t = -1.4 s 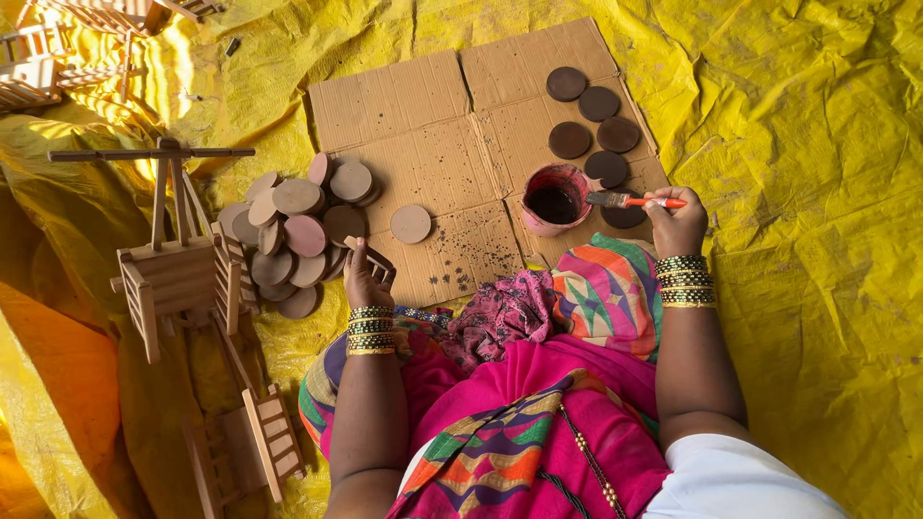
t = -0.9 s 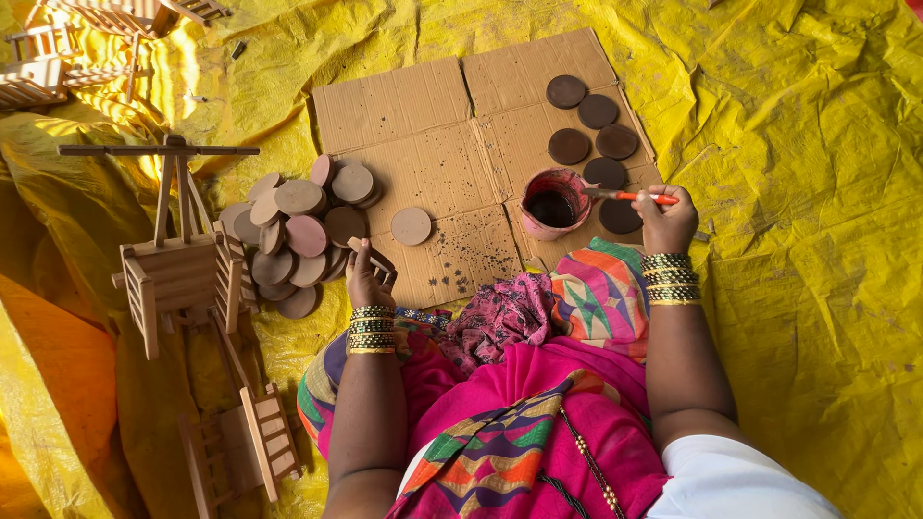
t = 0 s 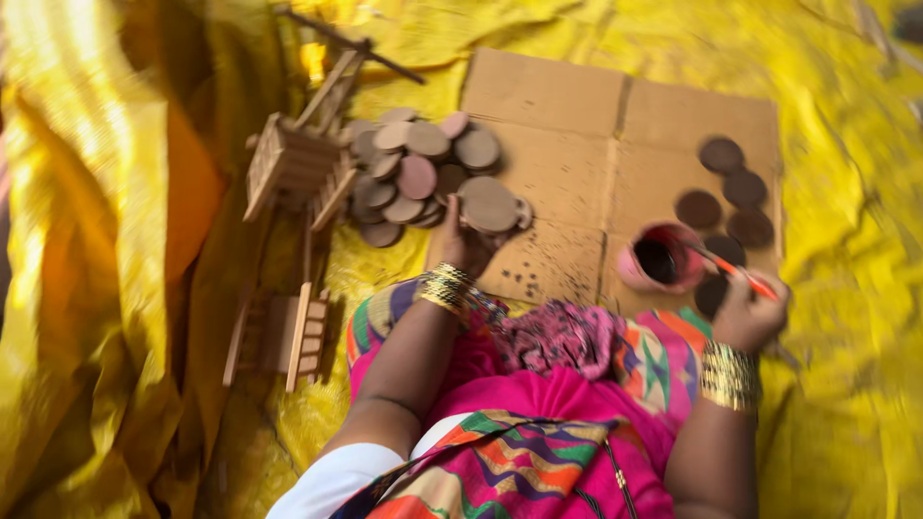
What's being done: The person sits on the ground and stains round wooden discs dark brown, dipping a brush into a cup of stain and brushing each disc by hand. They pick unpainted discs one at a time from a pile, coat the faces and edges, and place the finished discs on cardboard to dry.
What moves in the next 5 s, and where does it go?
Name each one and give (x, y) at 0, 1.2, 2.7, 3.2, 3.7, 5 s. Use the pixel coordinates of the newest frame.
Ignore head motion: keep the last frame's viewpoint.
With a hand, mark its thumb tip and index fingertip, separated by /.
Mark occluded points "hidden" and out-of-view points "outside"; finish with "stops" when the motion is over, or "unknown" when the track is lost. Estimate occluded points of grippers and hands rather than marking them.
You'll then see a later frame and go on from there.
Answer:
paintbrush with orange handle: (728, 268) (562, 233) (605, 232) (605, 229) (579, 240) (614, 236)
small stack of wooden discs: (489, 206) (513, 196) (520, 208) (525, 212) stops
left hand: (449, 196)/(495, 189) (477, 179)/(524, 171) (482, 183)/(537, 184) (484, 184)/(542, 190) (486, 187)/(542, 194) (492, 189)/(546, 197)
right hand: (739, 268)/(753, 271) (588, 247)/(601, 242) (627, 247)/(637, 245) (632, 248)/(642, 245) (615, 252)/(626, 251) (641, 250)/(651, 248)

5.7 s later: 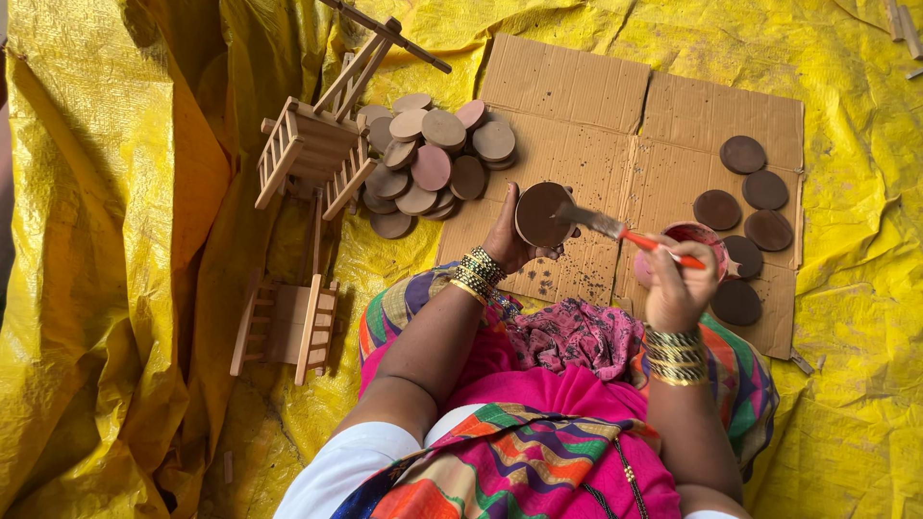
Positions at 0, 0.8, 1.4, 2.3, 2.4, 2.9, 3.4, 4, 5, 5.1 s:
paintbrush with orange handle: (630, 236) (629, 245) (629, 230) (612, 258) (626, 246) (609, 244) (599, 241) (636, 235) (615, 234) (614, 240)
left hand: (509, 184)/(566, 194) (505, 185)/(564, 197) (514, 190)/(568, 204) (499, 184)/(554, 189) (502, 182)/(560, 188) (504, 185)/(562, 192) (511, 188)/(567, 197) (545, 223)/(541, 199) (561, 260)/(536, 199) (560, 257)/(530, 193)
right hand: (659, 252)/(672, 250) (659, 262)/(672, 259) (657, 248)/(672, 247) (640, 273)/(653, 272) (650, 268)/(663, 267) (639, 263)/(651, 262) (628, 256)/(641, 254) (664, 249)/(673, 247) (644, 247)/(655, 245) (642, 249)/(652, 248)

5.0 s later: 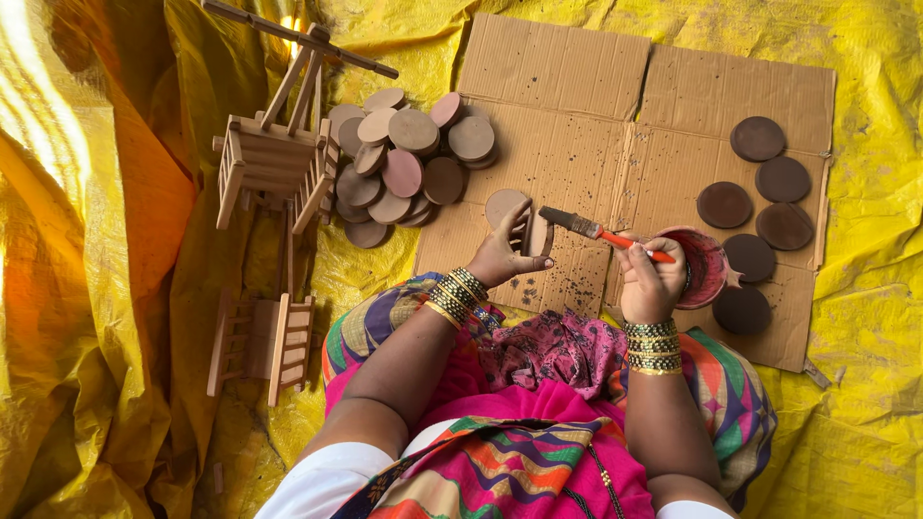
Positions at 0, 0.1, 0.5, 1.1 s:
left hand: (548, 265)/(524, 196) (548, 261)/(517, 191) (553, 258)/(518, 184) (564, 251)/(522, 176)

